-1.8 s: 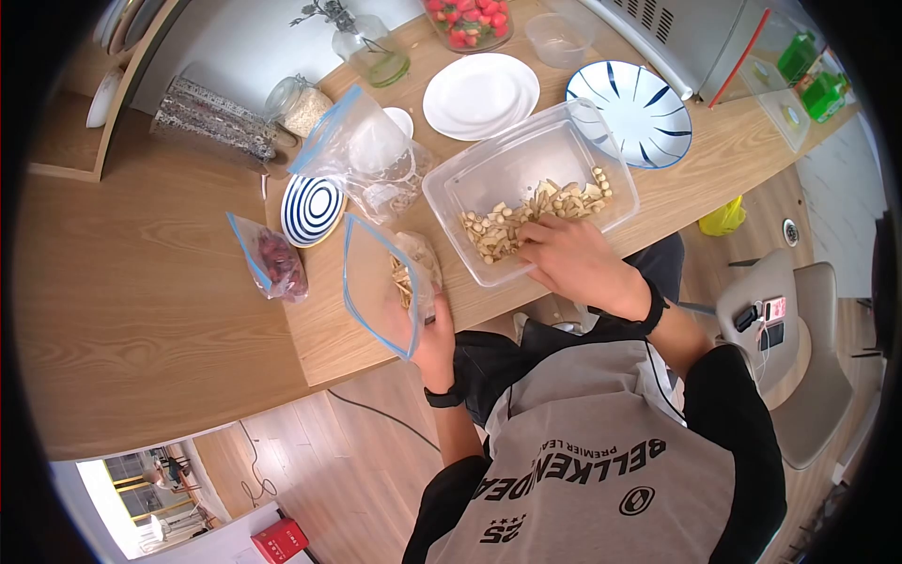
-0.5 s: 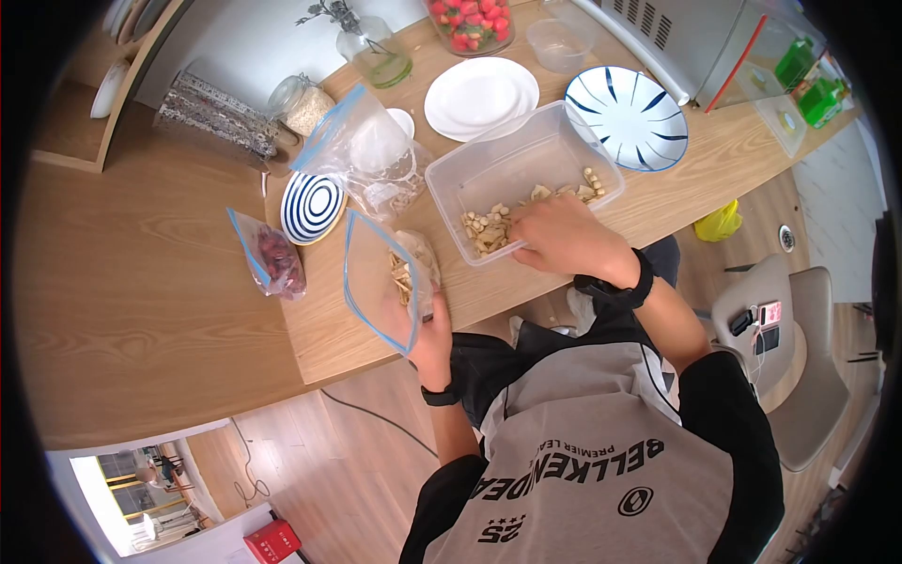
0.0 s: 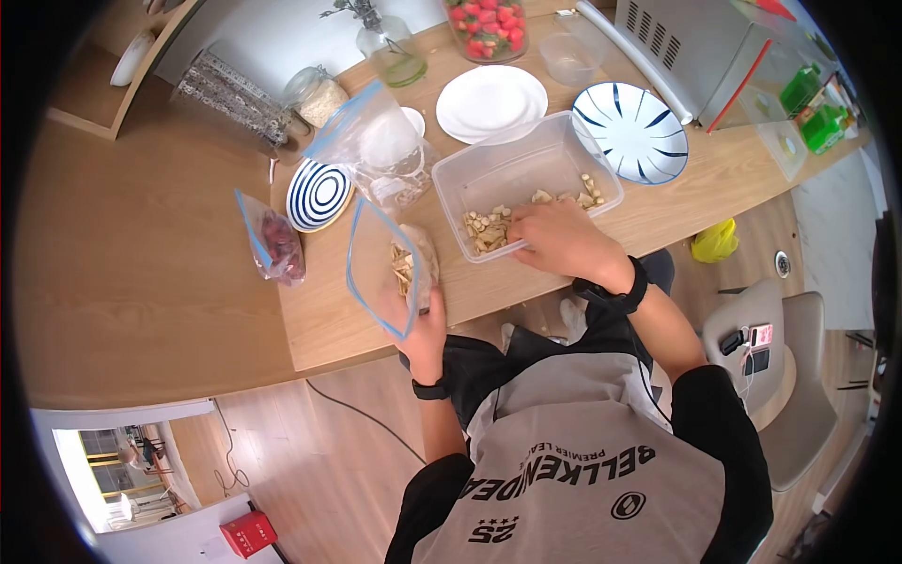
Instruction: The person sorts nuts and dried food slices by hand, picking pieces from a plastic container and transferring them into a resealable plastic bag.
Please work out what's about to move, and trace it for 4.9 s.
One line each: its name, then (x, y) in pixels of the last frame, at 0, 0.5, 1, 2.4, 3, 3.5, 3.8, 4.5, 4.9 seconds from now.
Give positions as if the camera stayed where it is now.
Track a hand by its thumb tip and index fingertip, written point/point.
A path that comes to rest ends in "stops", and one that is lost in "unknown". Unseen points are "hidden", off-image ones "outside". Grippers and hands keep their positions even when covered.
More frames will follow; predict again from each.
open zip bag of dried slices: (393, 265) (395, 262) (405, 257) (410, 248) (409, 249) (410, 244) stops
small handful of dried slices and nuts: hidden hidden hidden hidden hidden hidden (557, 180) (543, 162) (545, 169)
right hand: (518, 250)/(525, 247) (530, 249)/(519, 241) (530, 234)/(514, 234) (562, 168)/(537, 155) (577, 211)/(567, 196) (578, 210)/(571, 201) (557, 199)/(554, 195) (538, 151)/(520, 165) (542, 161)/(523, 163)

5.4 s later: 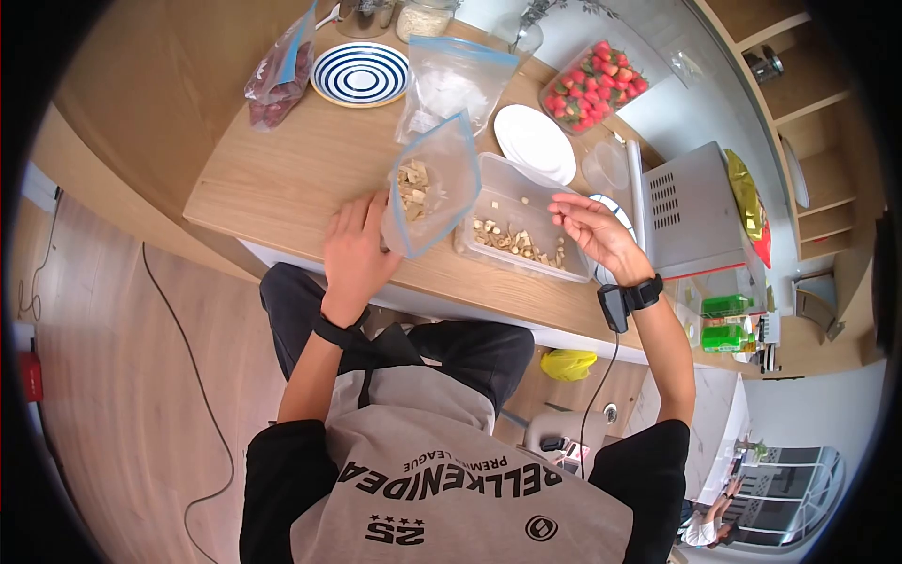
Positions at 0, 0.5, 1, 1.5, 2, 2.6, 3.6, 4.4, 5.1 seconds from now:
small handful of dried slices and nuts: (565, 216) (568, 212) (563, 213) (556, 199) (530, 175) (479, 134) hidden hidden hidden
right hand: (565, 207)/(551, 197) (564, 195)/(546, 194) (562, 199)/(545, 192) (558, 189)/(541, 180) (495, 134)/(475, 135) (492, 133)/(462, 118) (470, 124)/(433, 117) (547, 221)/(536, 205) (544, 255)/(535, 239)

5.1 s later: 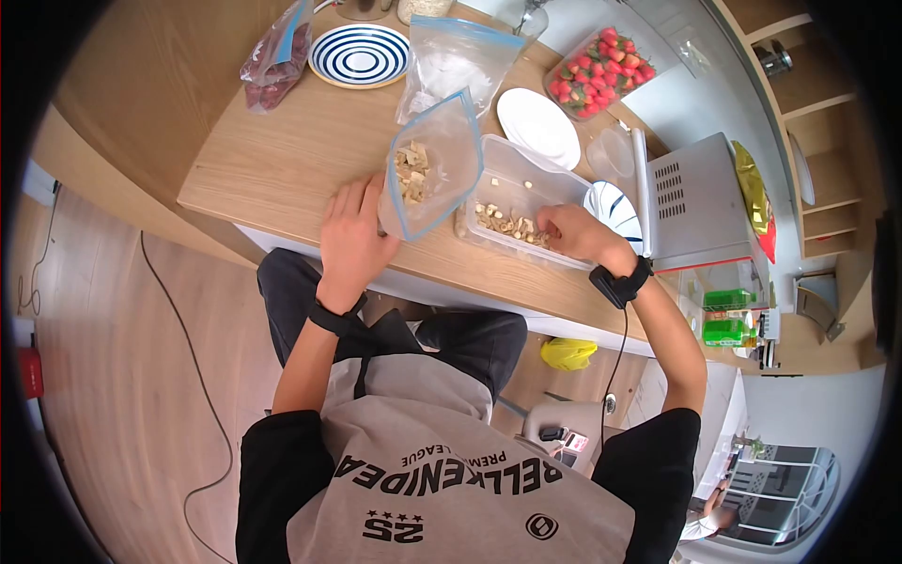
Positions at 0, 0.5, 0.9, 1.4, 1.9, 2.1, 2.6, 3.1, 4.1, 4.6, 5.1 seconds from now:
pale dried slice: hidden hidden hidden hidden hidden hidden hidden (546, 223) (479, 117) hidden hidden
right hand: (548, 241)/(538, 225) (557, 243)/(555, 229) (553, 253)/(556, 244) (552, 248)/(553, 237) (560, 231)/(557, 225) (559, 229)/(558, 222) (545, 239)/(549, 231) (550, 235)/(557, 229) (486, 136)/(482, 122) (511, 183)/(502, 174) (502, 184)/(499, 182)

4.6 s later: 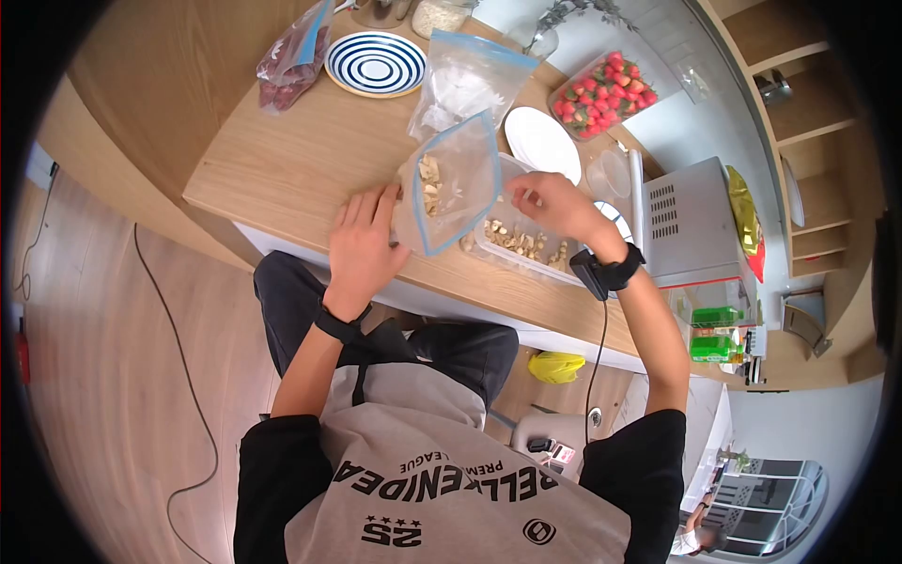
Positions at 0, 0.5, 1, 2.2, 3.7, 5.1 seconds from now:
open zip bag of dried slices: (450, 183) (449, 183) (449, 184) (426, 181) (404, 181) (399, 176)
left hand: (397, 236)/(396, 185) (396, 233)/(396, 185) (399, 233)/(395, 184) (407, 232)/(403, 196) (420, 219)/(413, 196) (410, 223)/(404, 186)
right hand: (518, 201)/(510, 192) (506, 201)/(504, 199) (510, 197)/(513, 194) (488, 181)/(483, 172) (528, 244)/(531, 242) (511, 276)/(511, 256)

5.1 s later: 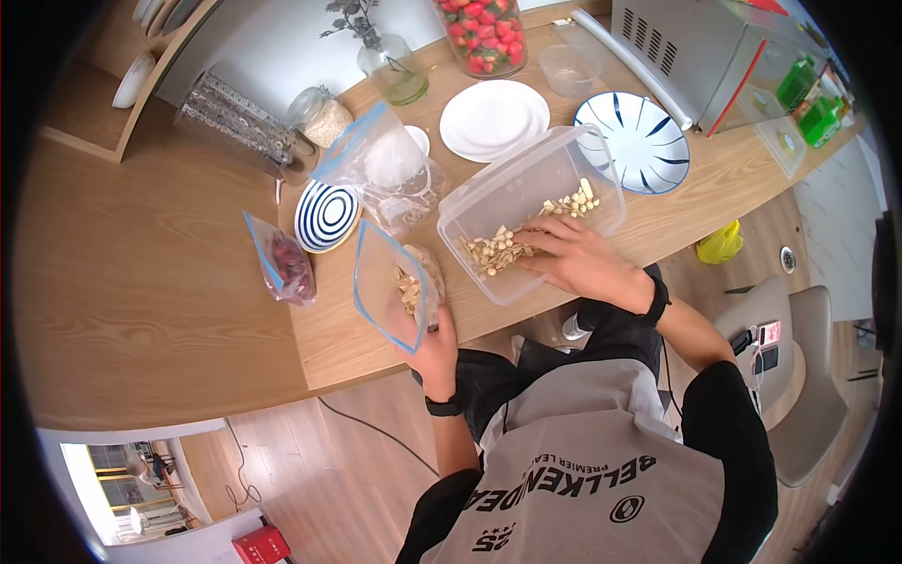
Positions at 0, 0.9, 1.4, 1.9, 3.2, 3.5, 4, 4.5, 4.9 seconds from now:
clear plastic container: (531, 213) (530, 213) (509, 249) (513, 239) stops
open zip bag of dried slices: (397, 285) (399, 282) (406, 278) (416, 269) (414, 265) stops
pinch of pale dried pieces: hidden hidden hidden hidden (526, 225) (514, 223) (506, 206) (504, 196) (506, 208)
right hand: (543, 276)/(526, 262) (560, 277)/(536, 272) (579, 278)/(564, 276) (573, 228)/(557, 217) (541, 226)/(531, 222) (528, 226)/(507, 221) (513, 205)/(502, 216) (508, 185)/(491, 200) (498, 199)/(487, 208)

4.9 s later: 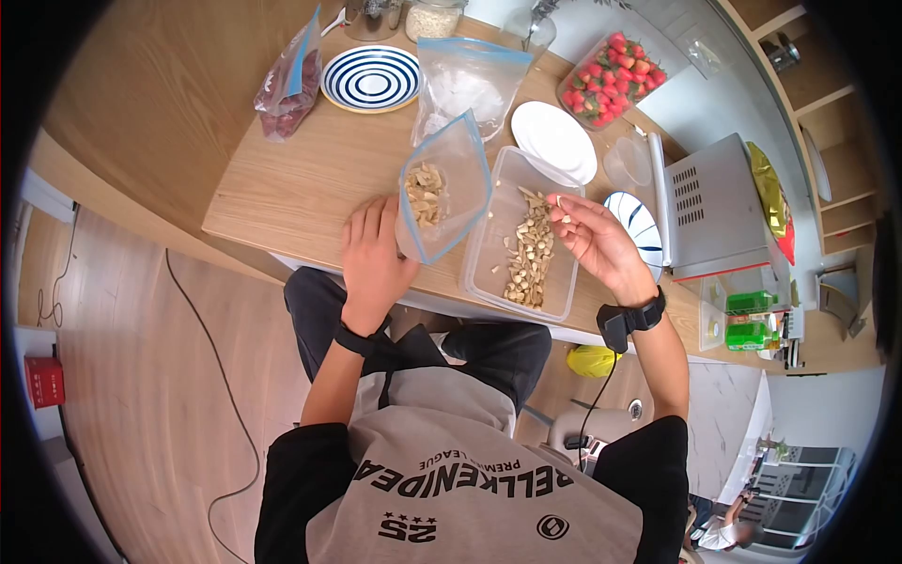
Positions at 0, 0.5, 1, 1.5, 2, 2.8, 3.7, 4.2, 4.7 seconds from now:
open zip bag of dried slices: (444, 188) (444, 189) (446, 190) (439, 187) (444, 186) (442, 186) (451, 192) (443, 191) (400, 188)
pinch of pale dried pieces: (562, 210) (473, 155) hidden hidden hidden hidden hidden hidden hidden
long pale dried slice: hidden hidden hidden hidden hidden (554, 172) (479, 151) hidden hidden
right hand: (567, 200)/(545, 198) (489, 144)/(470, 140) (502, 111)/(470, 106) (547, 205)/(532, 188) (541, 205)/(537, 200) (558, 181)/(552, 184) (476, 165)/(478, 156) (529, 202)/(520, 187) (520, 274)/(520, 261)

